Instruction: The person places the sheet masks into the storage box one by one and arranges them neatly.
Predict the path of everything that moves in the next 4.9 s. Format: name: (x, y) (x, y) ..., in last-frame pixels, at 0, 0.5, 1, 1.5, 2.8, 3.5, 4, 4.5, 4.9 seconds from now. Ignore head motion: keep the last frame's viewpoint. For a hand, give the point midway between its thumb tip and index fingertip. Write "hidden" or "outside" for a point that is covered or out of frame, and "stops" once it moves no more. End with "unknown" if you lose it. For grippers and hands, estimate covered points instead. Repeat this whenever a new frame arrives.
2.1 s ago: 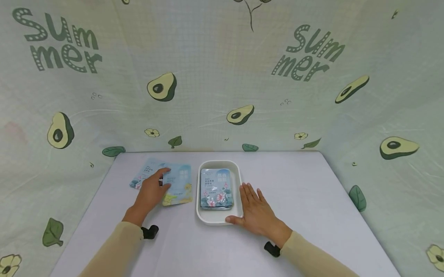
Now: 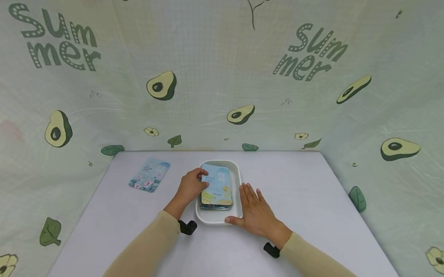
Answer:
blue sheet mask packet with pink flowers: (149, 175) (149, 175) (149, 175) (149, 175) (173, 193) (172, 195) (172, 189) (171, 186) (174, 190)
left hand: (208, 181) (208, 182) (205, 179) (191, 175) (171, 200) (171, 192) (167, 184) (165, 181) (164, 185)

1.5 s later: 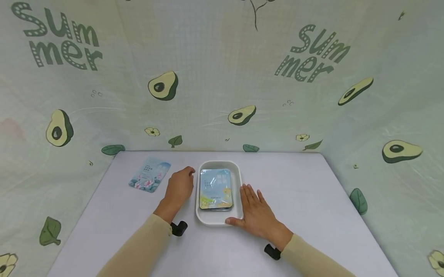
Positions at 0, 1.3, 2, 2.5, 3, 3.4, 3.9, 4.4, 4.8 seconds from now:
blue sheet mask packet with pink flowers: (150, 175) (174, 193) (173, 195) (172, 189) (171, 187) (175, 191) (172, 190) (172, 185) (192, 175)
left hand: (192, 175) (171, 200) (171, 192) (168, 184) (165, 181) (164, 185) (162, 185) (160, 178) (182, 169)

